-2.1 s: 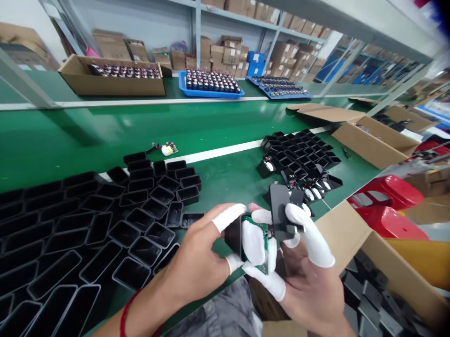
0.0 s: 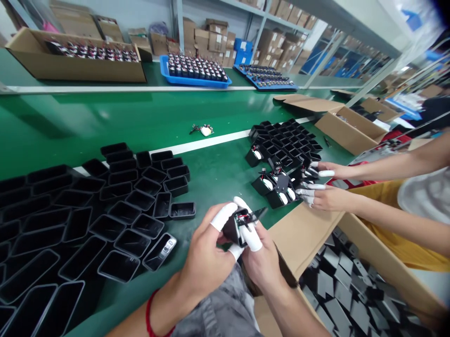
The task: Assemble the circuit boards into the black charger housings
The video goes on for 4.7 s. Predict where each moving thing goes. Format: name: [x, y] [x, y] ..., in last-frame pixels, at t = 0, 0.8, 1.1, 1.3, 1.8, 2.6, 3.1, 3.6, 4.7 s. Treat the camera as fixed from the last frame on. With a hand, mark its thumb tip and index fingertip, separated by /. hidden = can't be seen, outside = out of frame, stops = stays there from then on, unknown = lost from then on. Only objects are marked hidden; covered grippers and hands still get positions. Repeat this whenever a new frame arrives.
black charger housing: [234, 229] [257, 211] [258, 204] stops
green circuit board with white pad: [243, 227] [264, 205] [263, 202] stops
green circuit board with white pad: [206, 130] [206, 130] [206, 130] [206, 130] [237, 98] [255, 219] [280, 206] [282, 217] [236, 218]
black charger housing: [183, 210] [183, 210] [183, 210] [183, 210] [183, 210] [214, 218] [245, 226] [226, 219] [214, 218]
left hand: [233, 237]/[240, 207] [248, 222]/[259, 194] [229, 135]/[226, 128] [223, 130]/[221, 125] [223, 104]/[226, 110] [194, 219]/[195, 226] [265, 256]/[248, 209] [234, 241]/[227, 196] [229, 237]/[232, 192]
right hand: [241, 223]/[230, 210] [261, 212]/[262, 199] [262, 216]/[268, 199] [305, 175]/[292, 164] [293, 165]/[293, 143] [261, 221]/[276, 180] [301, 205]/[273, 186] [295, 238]/[295, 174] [238, 245]/[295, 170]

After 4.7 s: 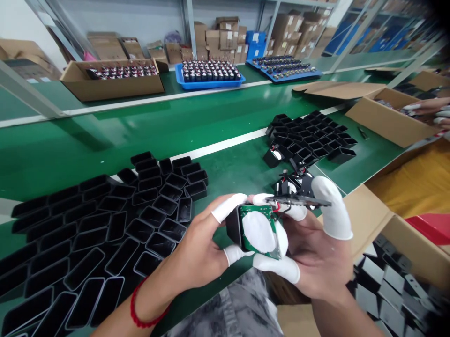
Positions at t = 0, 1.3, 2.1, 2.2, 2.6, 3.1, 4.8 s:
green circuit board with white pad: [258, 230] [254, 236] [243, 230] [248, 235] [244, 237] [249, 235] hidden
black charger housing: [234, 227] [234, 232] [230, 227] [233, 231] [234, 235] [242, 236] [250, 226]
left hand: [250, 247]/[252, 201] [243, 242]/[249, 205] [247, 250]/[246, 205] [249, 252]/[250, 208] [244, 249]/[250, 210] [245, 245]/[252, 210] [248, 235]/[241, 201]
right hand: [262, 260]/[328, 182] [257, 258]/[301, 201] [254, 288]/[289, 195] [263, 269]/[279, 203] [254, 258]/[262, 208] [261, 234]/[244, 207] [257, 221]/[243, 221]

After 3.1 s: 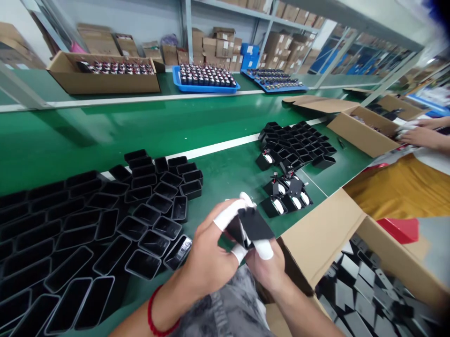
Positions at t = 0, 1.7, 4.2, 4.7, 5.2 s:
black charger housing: [238, 230] [245, 221] hidden hidden [272, 209]
left hand: [240, 240]/[247, 205] [243, 230]/[238, 197] unknown
right hand: [255, 228]/[238, 205] [252, 216]/[238, 217] unknown

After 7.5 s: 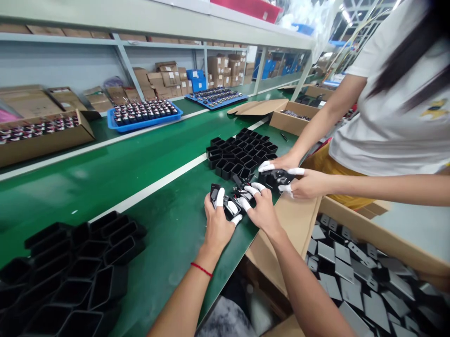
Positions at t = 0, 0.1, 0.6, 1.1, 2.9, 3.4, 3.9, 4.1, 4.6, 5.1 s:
black charger with board inserted: [219, 199] [221, 200] [236, 203] [256, 195] hidden hidden hidden hidden hidden hidden
bunch of assembled black chargers: [240, 197] [244, 196] [252, 193] [259, 185] [204, 207] hidden hidden hidden hidden hidden
green circuit board with white pad: hidden hidden hidden outside outside [82, 202] outside hidden hidden hidden
black charger housing: hidden hidden hidden hidden outside [146, 322] [161, 287] [167, 275] [169, 264] [167, 275]
left hand: [235, 216]/[221, 190] [235, 214]/[224, 189] [243, 211]/[223, 192] [260, 201]/[251, 191] outside unknown
right hand: [243, 199]/[244, 188] [245, 198]/[247, 188] [258, 191]/[260, 182] [266, 175]/[267, 170] [135, 208]/[127, 202] [109, 198]/[111, 193] [150, 191]/[139, 193] [179, 218]/[159, 215] [137, 289]/[153, 217] [114, 314]/[152, 219]

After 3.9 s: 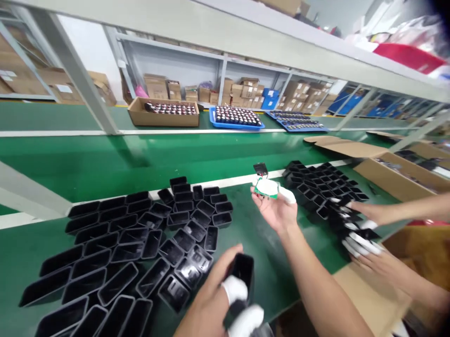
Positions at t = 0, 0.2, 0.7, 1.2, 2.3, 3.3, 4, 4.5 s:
green circuit board with white pad: [267, 187] [313, 232] [296, 250] [288, 238] [275, 250] [272, 255] [270, 252] [273, 257]
black charger housing: [244, 263] [252, 256] [249, 246] [252, 251] [246, 254] [247, 258] stops
right hand: [275, 183]/[253, 179] [303, 217]/[275, 205] [317, 254]/[301, 207] [315, 262]/[305, 208] [271, 286]/[318, 219] [270, 290]/[321, 234] [260, 303]/[302, 232] [264, 300]/[308, 233]

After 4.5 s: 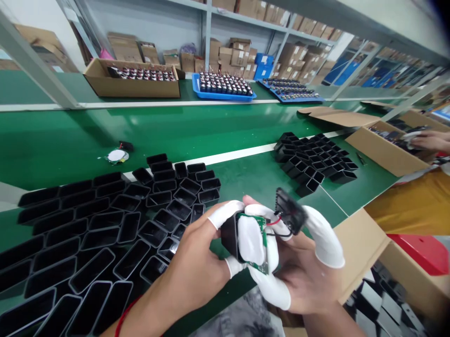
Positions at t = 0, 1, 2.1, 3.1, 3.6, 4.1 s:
green circuit board with white pad: [252, 240] [253, 241] [247, 239] [296, 235] [329, 213] [338, 192]
black charger housing: [231, 235] [232, 237] [230, 237] [286, 233] [318, 215] [330, 194]
black charger housing: [209, 196] [209, 196] [209, 196] [209, 196] [209, 196] [205, 174]
left hand: [243, 249]/[247, 207] [250, 252]/[253, 210] [245, 252]/[253, 212] [299, 249]/[289, 214] [312, 245]/[303, 204] [210, 205]/[222, 188]
right hand: [247, 277]/[299, 204] [246, 281]/[311, 213] [245, 278]/[278, 206] [310, 231]/[289, 214] [330, 215]/[330, 209] unknown

